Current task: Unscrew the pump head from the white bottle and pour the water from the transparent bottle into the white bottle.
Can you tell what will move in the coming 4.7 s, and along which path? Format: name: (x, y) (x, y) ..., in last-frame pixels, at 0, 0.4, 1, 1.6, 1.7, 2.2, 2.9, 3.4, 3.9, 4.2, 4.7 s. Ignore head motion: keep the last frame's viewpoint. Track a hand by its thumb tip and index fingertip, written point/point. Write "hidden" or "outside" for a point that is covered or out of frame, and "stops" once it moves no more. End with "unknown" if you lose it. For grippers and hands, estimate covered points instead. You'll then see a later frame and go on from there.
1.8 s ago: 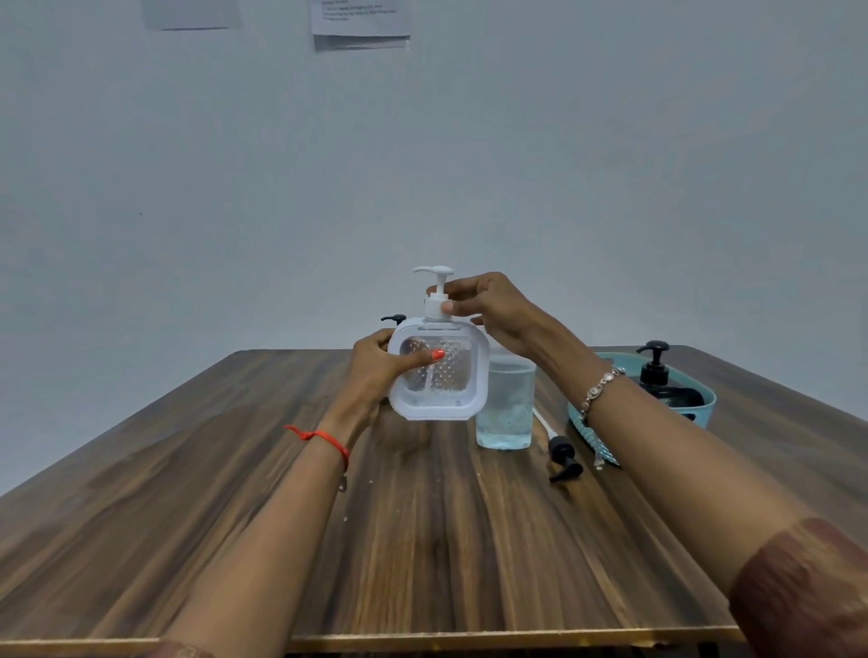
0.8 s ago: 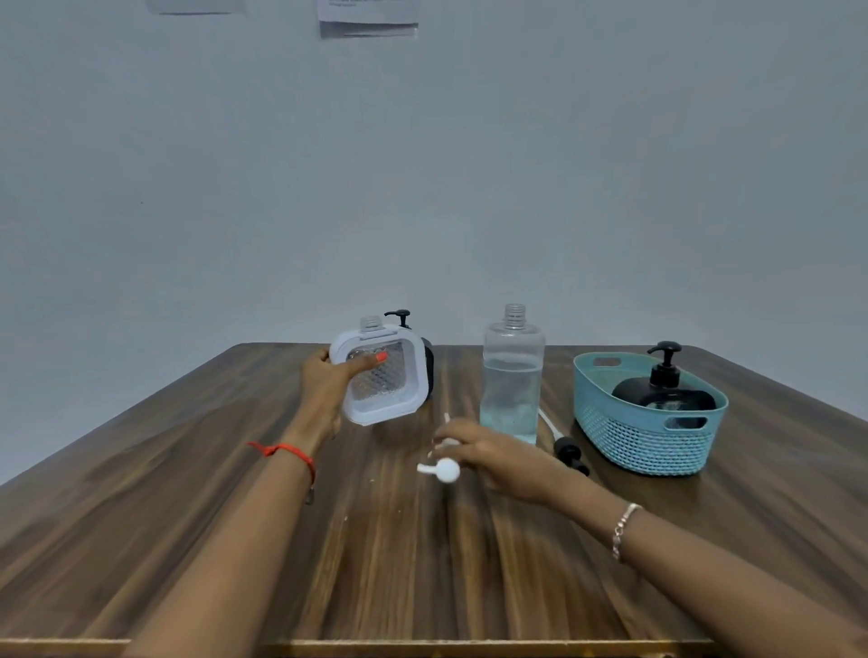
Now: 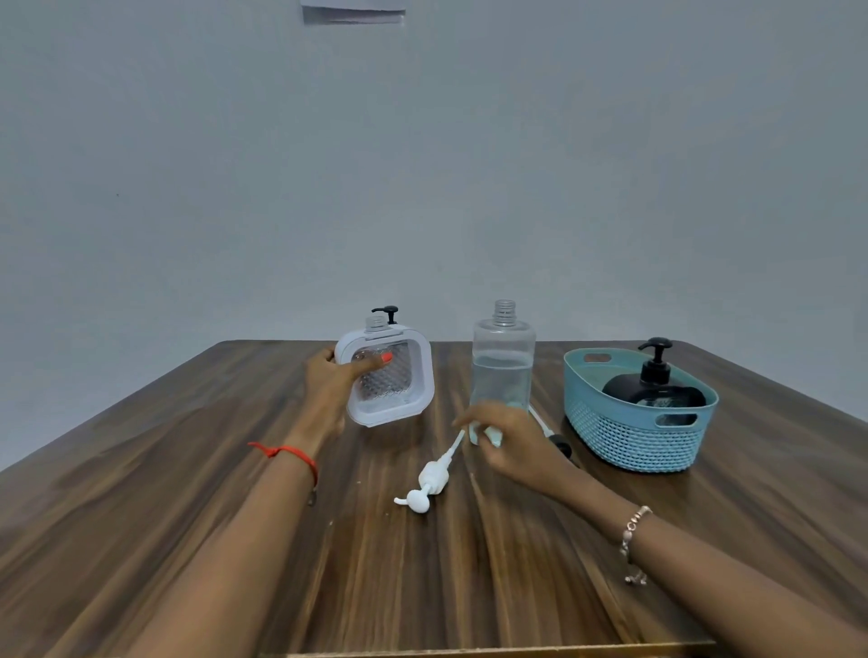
white square dispenser bottle: (385, 373) (397, 372) (411, 369) (418, 362) (418, 361) (425, 363) (425, 367) (424, 371) (421, 377) stops
tall transparent bottle: (502, 374) (501, 378) (501, 373) (523, 323) (525, 324) (536, 329) stops
left hand: (387, 359)/(370, 347) (397, 359)/(384, 347) (418, 357)/(389, 340) (430, 353)/(392, 329) (430, 353)/(391, 329) (439, 356)/(403, 330) (435, 360)/(402, 334) (438, 366)/(401, 339) stops
right hand: (484, 431)/(459, 420) (487, 368)/(519, 331) (468, 360)/(503, 328) (485, 346)/(502, 282) (490, 349)/(502, 285) (502, 351)/(498, 286) (503, 347)/(495, 285) (506, 348)/(494, 286) (503, 349)/(489, 286) stops

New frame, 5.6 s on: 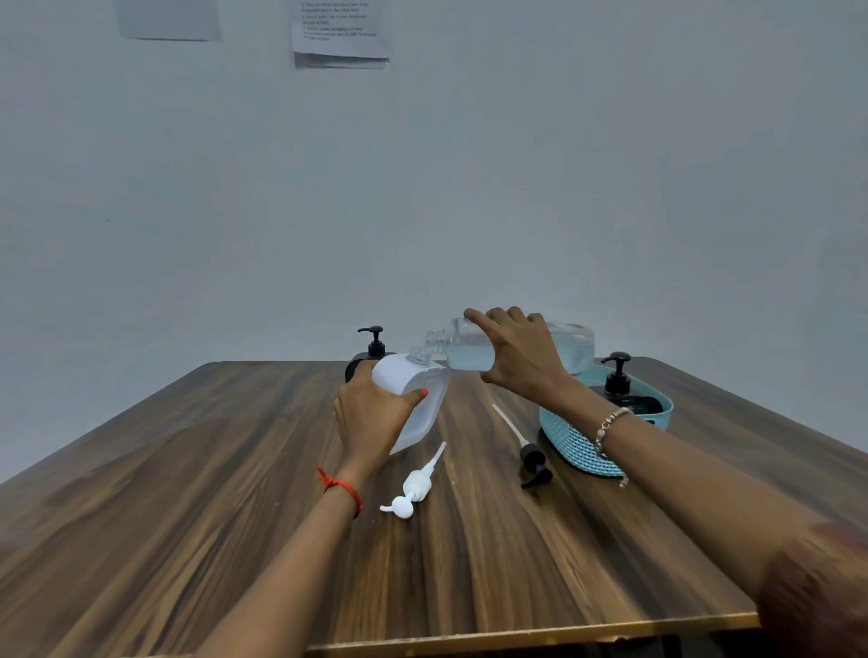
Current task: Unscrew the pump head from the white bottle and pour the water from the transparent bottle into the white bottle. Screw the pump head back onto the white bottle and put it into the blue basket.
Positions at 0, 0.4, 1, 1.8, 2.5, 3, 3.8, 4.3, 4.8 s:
white square dispenser bottle: (410, 399) (409, 403) (407, 403) (394, 405) (391, 405) (379, 399) (431, 384) (437, 381) (445, 386)
white pump head: (416, 484) (416, 484) (416, 484) (416, 484) (416, 484) (421, 488) (448, 252) (434, 309) (444, 316)
tall transparent bottle: (511, 346) (511, 347) (506, 348) (483, 376) (479, 397) stops
left hand: (425, 386)/(388, 359) (424, 386)/(388, 360) (420, 389)/(384, 365) (406, 392)/(381, 374) (398, 393)/(377, 376) (386, 386)/(363, 370) (433, 372)/(411, 348) (438, 363)/(419, 345) (447, 368)/(427, 352)
right hand: (486, 367)/(469, 311) (484, 367)/(468, 310) (479, 371)/(464, 312) (458, 374)/(479, 330) (473, 353)/(504, 307) (426, 485)/(408, 481) (441, 259)/(442, 251) (461, 294)/(455, 317) (464, 316)/(450, 303)

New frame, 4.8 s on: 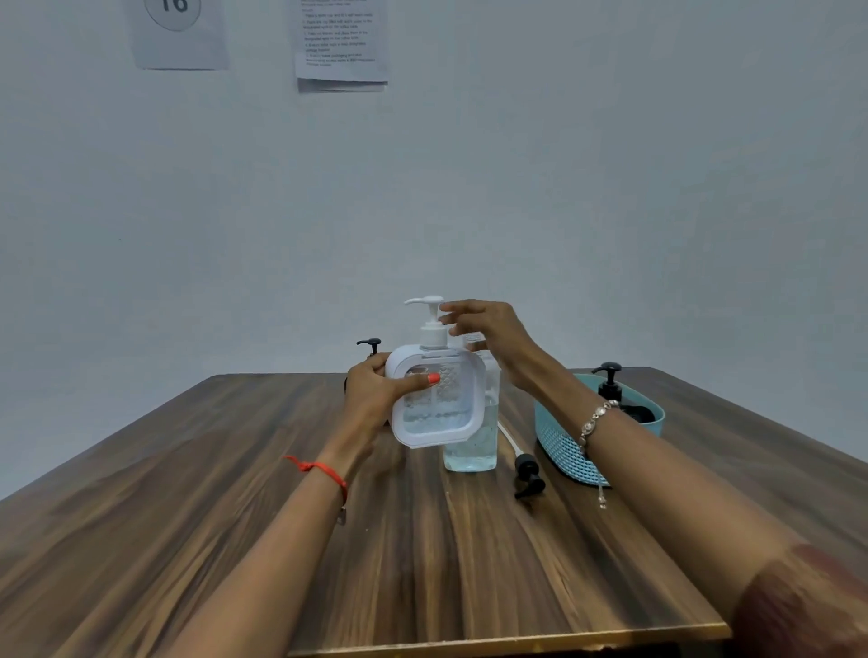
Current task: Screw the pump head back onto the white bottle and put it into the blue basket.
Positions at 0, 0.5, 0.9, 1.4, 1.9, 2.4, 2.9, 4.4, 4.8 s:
white square dispenser bottle: (435, 396) (443, 395) (450, 396) (454, 400) (458, 400) (504, 378) (574, 319) (584, 394) (583, 394)
white pump head: (434, 328) (442, 329) (446, 330) (453, 335) (456, 336) (503, 313) (578, 272) (590, 376) (589, 377)
left hand: (437, 379)/(418, 363) (445, 378)/(427, 361) (449, 380)/(433, 361) (455, 383)/(437, 365) (465, 384)/(440, 366) (507, 359)/(488, 341) (577, 306)/(552, 282) (573, 395)/(562, 387) (580, 388)/(570, 402)
right hand: (453, 328)/(440, 316) (441, 324)/(444, 335) (433, 333)/(444, 342) (441, 348)/(453, 356) (439, 346)/(469, 358) (509, 324)/(503, 311) (598, 309)/(586, 278) (616, 385)/(609, 396) (617, 384)/(603, 394)

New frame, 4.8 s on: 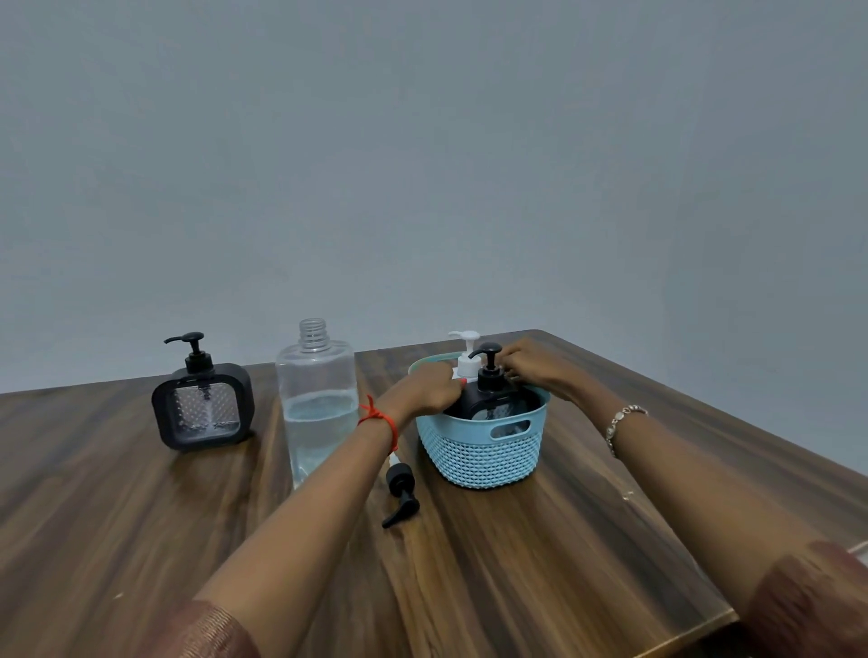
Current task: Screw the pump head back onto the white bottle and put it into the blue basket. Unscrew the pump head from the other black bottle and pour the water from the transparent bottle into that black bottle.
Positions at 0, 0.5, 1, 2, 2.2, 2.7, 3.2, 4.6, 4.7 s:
black square dispenser bottle: (203, 407) (203, 407) (203, 407) (204, 406) (193, 416) (171, 446) (170, 485) (203, 476) (199, 477)
black pump head: (198, 358) (198, 358) (196, 359) (193, 360) (184, 362) (143, 373) (124, 395) (174, 391) (178, 393)
left hand: (458, 375)/(445, 395) (392, 287)/(393, 300) (150, 304)/(128, 280) (198, 406)/(181, 389) (188, 411)/(168, 393) (152, 441)/(140, 407) (124, 486)/(140, 433) (174, 471)/(158, 441) (171, 473)/(155, 443)
right hand: (499, 364)/(484, 378) (435, 248)/(427, 235) (197, 296)/(201, 268) (211, 401)/(234, 370) (208, 405)/(221, 374) (98, 383)/(135, 383) (120, 416)/(95, 389) (168, 416)/(179, 404) (183, 414)/(178, 388)

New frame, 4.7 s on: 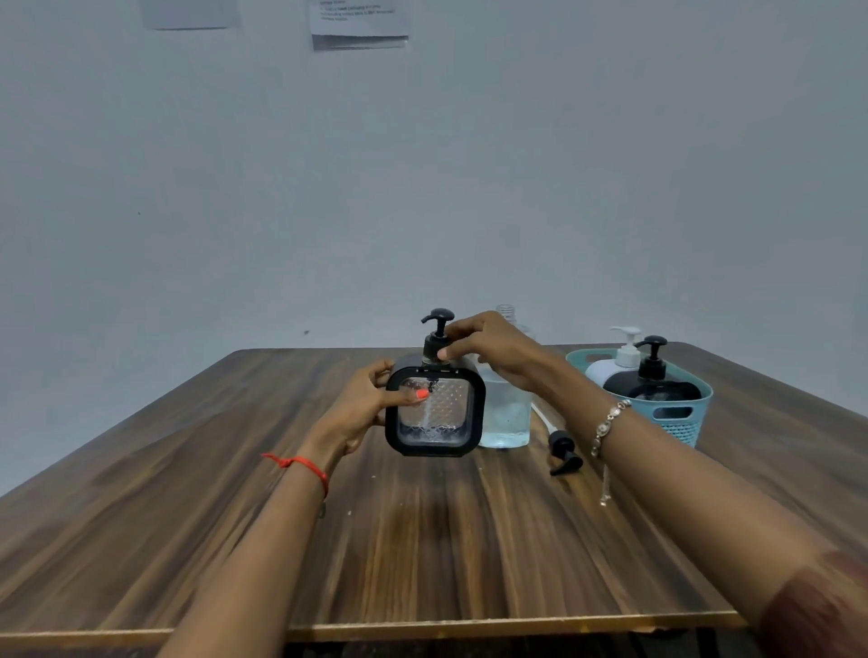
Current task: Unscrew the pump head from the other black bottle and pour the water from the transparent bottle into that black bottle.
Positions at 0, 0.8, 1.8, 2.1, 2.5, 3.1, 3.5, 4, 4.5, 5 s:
tall transparent bottle: (506, 383) (506, 383) (506, 383) (502, 381) (503, 377) (538, 323) (550, 322) stops
black square dispenser bottle: (434, 406) (404, 410) (404, 389) (417, 381) (417, 370) (436, 362) (446, 361) (451, 362) (448, 367) (448, 369)
black pump head: (437, 343) (489, 321) (459, 467) stops
left hand: (425, 397)/(415, 376) (396, 399)/(382, 378) (396, 385)/(381, 364) (409, 377)/(392, 360) (418, 366)/(392, 349) (445, 359)/(421, 337) (458, 361)/(432, 336) (463, 362)/(436, 338) (461, 366)/(433, 341) (459, 368)/(432, 342)
right hand: (440, 357)/(432, 341) (474, 340)/(477, 304) (513, 360)/(528, 330) (485, 367)/(501, 343) (472, 360)/(499, 337) (503, 340)/(513, 282) (513, 344)/(513, 284) (518, 343)/(509, 284) stops

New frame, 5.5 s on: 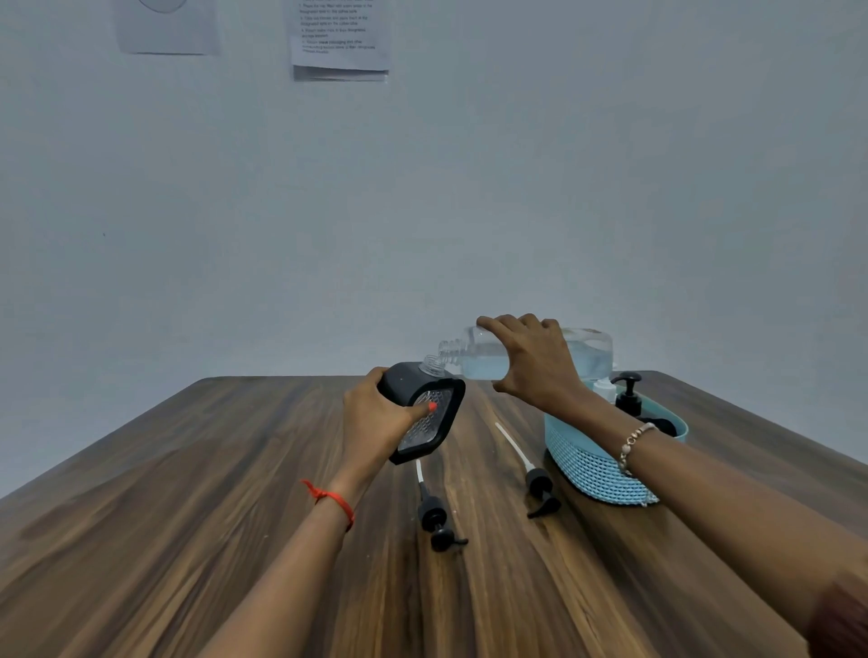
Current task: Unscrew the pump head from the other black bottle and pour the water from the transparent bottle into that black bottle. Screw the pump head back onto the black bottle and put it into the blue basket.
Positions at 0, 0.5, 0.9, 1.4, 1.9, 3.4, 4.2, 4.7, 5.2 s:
tall transparent bottle: (526, 354) (524, 355) (523, 355) (524, 354) (521, 358) (511, 366) (489, 372) (482, 413) (482, 419)
black square dispenser bottle: (420, 410) (420, 412) (418, 413) (419, 416) (416, 417) (411, 426) (400, 425) (390, 422) (386, 417)
left hand: (432, 406)/(405, 379) (432, 408)/(404, 380) (431, 410)/(404, 383) (432, 412)/(405, 384) (429, 411)/(404, 384) (422, 419)/(398, 393) (411, 417)/(387, 396) (400, 412)/(378, 391) (393, 408)/(374, 385)
right hand: (494, 380)/(480, 319) (492, 382)/(478, 320) (491, 383)/(476, 321) (492, 382)/(476, 321) (489, 385)/(474, 322) (481, 394)/(464, 332) (461, 372)/(481, 323) (477, 405)/(479, 362) (490, 378)/(502, 336)

